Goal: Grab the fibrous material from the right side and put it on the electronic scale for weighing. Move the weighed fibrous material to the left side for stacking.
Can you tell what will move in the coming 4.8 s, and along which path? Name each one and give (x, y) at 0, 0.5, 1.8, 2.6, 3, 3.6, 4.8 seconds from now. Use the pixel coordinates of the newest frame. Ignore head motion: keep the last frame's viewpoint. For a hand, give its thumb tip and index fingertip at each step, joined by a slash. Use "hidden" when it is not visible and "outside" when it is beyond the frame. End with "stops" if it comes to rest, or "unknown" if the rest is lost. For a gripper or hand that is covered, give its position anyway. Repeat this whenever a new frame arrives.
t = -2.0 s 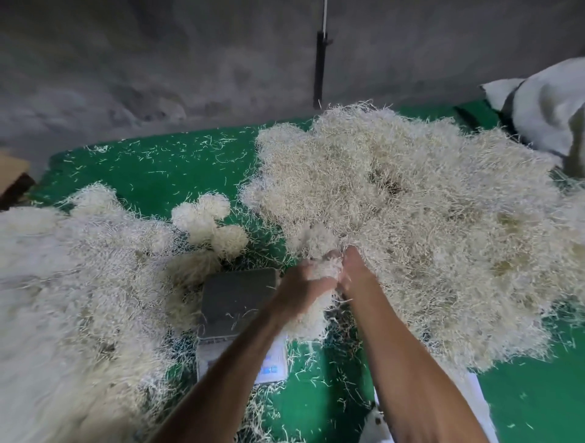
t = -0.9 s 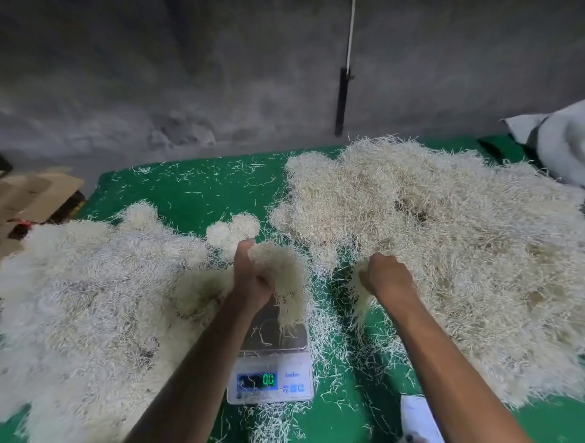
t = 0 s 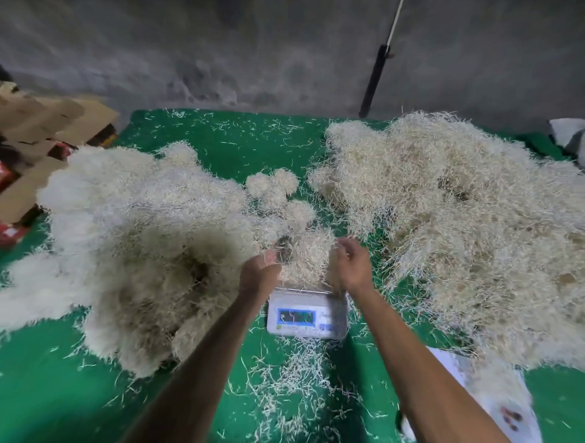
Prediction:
bunch of pale shredded fibers: (308, 258) (319, 265) (319, 265) (316, 250) (296, 238) (298, 249) (297, 251)
left hand: (276, 268)/(272, 257) (278, 378)/(279, 369) (301, 281)/(285, 264) (313, 258)/(311, 243) (303, 245)/(286, 230) (294, 249)/(257, 232) (294, 240)/(297, 243)
right hand: (339, 244)/(338, 241) (349, 365)/(356, 351) (354, 278)/(356, 268) (333, 246)/(333, 238) (320, 243)/(321, 230) (339, 223)/(336, 231) (321, 226)/(328, 236)

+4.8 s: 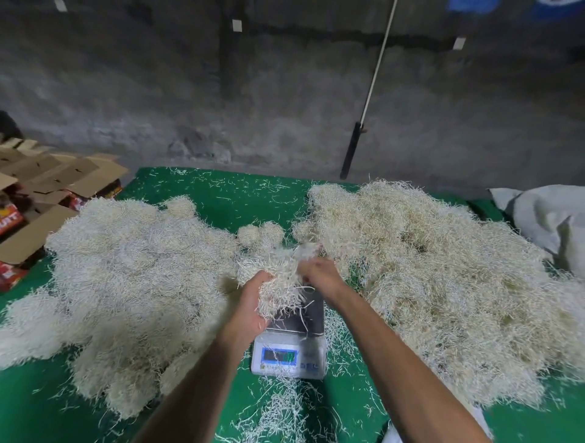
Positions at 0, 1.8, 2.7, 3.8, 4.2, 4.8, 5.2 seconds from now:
bunch of pale shredded fibers: (281, 289) (266, 273) (284, 291) (284, 301) (284, 301) (276, 297) (239, 329)
left hand: (279, 278)/(281, 282) (259, 274)/(267, 273) (290, 288)/(285, 291) (230, 355)/(245, 356) (213, 350)/(242, 347) (214, 348)/(240, 347) (224, 325)/(246, 333)
right hand: (301, 268)/(306, 276) (333, 304)/(337, 314) (381, 250)/(376, 245) (323, 318)/(327, 312) (309, 341)/(316, 333) (276, 281)/(296, 276) (233, 334)/(243, 323)

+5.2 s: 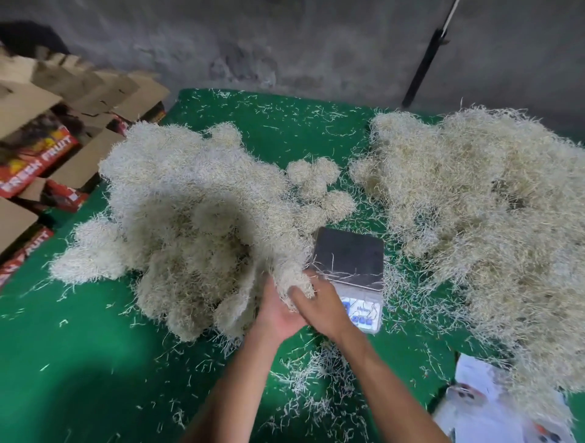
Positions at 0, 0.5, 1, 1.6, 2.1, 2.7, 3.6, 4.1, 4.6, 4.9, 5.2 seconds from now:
bunch of pale shredded fibers: (291, 277) (345, 259) (345, 268) (353, 288) (359, 288) (512, 205) (261, 115) stops
bunch of pale shredded fibers: hidden hidden hidden hidden hidden hidden hidden (444, 255) (434, 230) (467, 217) (462, 204)
left hand: (275, 272)/(298, 281) (349, 238)/(332, 235) (343, 235)/(358, 253) (359, 271)/(347, 271) (364, 275)/(365, 270) (323, 271)/(327, 267) (424, 277)/(425, 269) (436, 253)/(439, 255) (426, 217)/(430, 213) (503, 223)/(467, 189) (508, 190)/(490, 160)
right hand: (286, 285)/(295, 272) (341, 269)/(331, 270) (342, 263)/(331, 248) (358, 285)/(351, 284) (364, 306)/(342, 297) (508, 212)/(515, 219) (442, 268)/(478, 249) (463, 260)/(451, 262) (456, 244)/(469, 235) (496, 213)/(516, 184) (507, 220)/(510, 196)

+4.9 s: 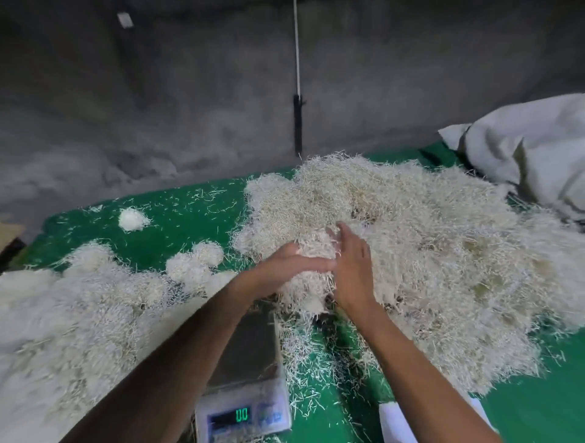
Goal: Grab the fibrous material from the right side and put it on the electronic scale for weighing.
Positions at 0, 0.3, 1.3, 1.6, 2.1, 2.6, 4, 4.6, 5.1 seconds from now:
bunch of pale shredded fibers: (311, 269) (306, 256) (303, 256) (309, 261) (233, 293) (213, 315) (226, 348) stops
left hand: (328, 271)/(304, 242) (315, 242)/(305, 213) (314, 255)/(291, 245) (313, 255)/(300, 260) (248, 263)/(235, 266) (182, 315)/(185, 299) (202, 359)/(180, 375) (187, 369)/(182, 364) outside
right hand: (336, 254)/(338, 224) (355, 252)/(349, 230) (327, 236)/(321, 222) (328, 241)/(327, 233) (338, 276)/(334, 255) (236, 295)/(241, 293) (258, 328)/(260, 324) (266, 329)/(262, 322) outside/(268, 438)

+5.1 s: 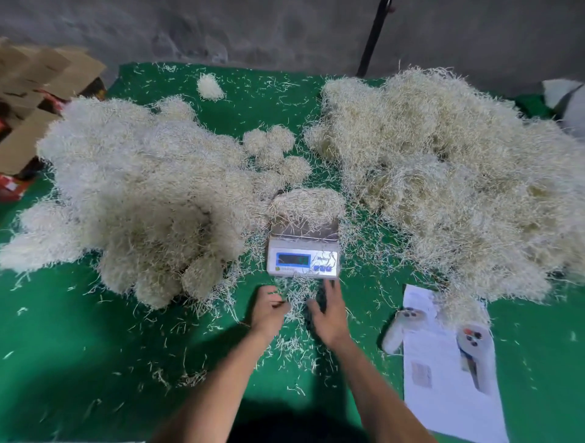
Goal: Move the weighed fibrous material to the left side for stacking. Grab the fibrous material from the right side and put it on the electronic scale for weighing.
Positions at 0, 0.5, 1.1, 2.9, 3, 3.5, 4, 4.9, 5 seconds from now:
bunch of pale shredded fibers: (308, 206) (308, 206) (308, 206) (258, 150) (261, 156) (263, 153) outside hidden hidden
left hand: (289, 306)/(276, 288) (288, 325)/(291, 324) (279, 279)/(279, 269) (256, 131)/(286, 139) (265, 128)/(277, 135) (239, 128)/(284, 132) (227, 164)/(257, 171) (376, 189)/(380, 189) (378, 191)/(381, 189)
right hand: (310, 298)/(323, 277) (302, 329)/(293, 322) (326, 273)/(325, 266) (259, 159)/(257, 126) (243, 136)/(241, 107) (256, 155)/(251, 143) (261, 3)/outside (387, 202)/(396, 172) (387, 200)/(395, 176)

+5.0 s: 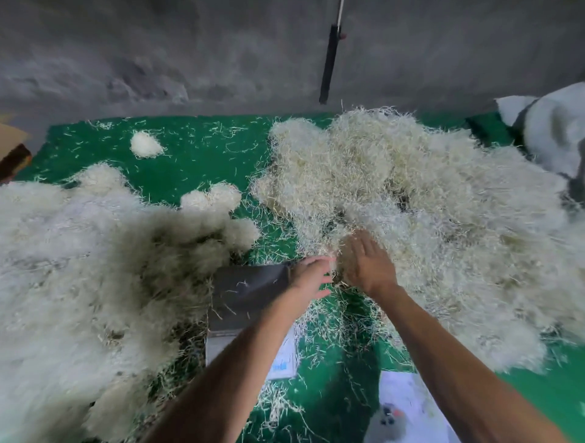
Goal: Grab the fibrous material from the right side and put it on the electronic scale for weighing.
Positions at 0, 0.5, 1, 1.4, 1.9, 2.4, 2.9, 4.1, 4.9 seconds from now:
bunch of pale shredded fibers: hidden (347, 256) (374, 142) (405, 112) (386, 49) (373, 32) (322, 132) (254, 297) (254, 297)
left hand: (329, 264)/(333, 260) (341, 236)/(330, 235) (385, 124)/(374, 112) (455, 124)/(407, 94) outside (355, 52)/(328, 51) (315, 126)/(315, 121) (205, 356)/(204, 360) outside/(240, 422)
right hand: (344, 266)/(351, 235) (342, 279)/(361, 239) (373, 208)/(406, 182) (424, 149)/(423, 142) (394, 152)/(425, 124) (432, 196)/(444, 192) (317, 170)/(326, 165) (275, 363)/(304, 348) (256, 440)/(281, 402)

